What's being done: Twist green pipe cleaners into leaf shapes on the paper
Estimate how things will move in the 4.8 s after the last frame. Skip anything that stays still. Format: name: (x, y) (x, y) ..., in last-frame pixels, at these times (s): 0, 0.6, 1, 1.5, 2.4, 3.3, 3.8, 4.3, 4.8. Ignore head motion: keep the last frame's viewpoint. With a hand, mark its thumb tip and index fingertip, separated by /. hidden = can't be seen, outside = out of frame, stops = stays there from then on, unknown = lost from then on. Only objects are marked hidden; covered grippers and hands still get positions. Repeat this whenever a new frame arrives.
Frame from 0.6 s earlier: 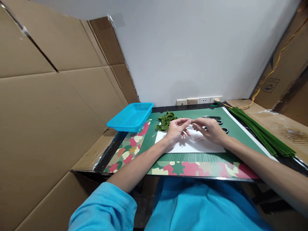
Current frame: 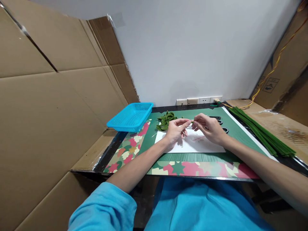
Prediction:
left hand: (193, 121)/(192, 122) (193, 121)/(190, 122) (192, 120)/(189, 123) (191, 118)/(189, 122) (190, 117)/(191, 124) (193, 119)/(194, 116) (195, 121)/(194, 120) (193, 120)/(192, 124) (194, 121)/(192, 126)
right hand: (193, 123)/(195, 124) (194, 122)/(196, 124) (193, 124)/(193, 124) (192, 125)/(191, 124) (192, 124)/(195, 126) (196, 120)/(198, 121) (194, 124)/(193, 126) (191, 128)/(193, 130) (192, 128)/(193, 129)

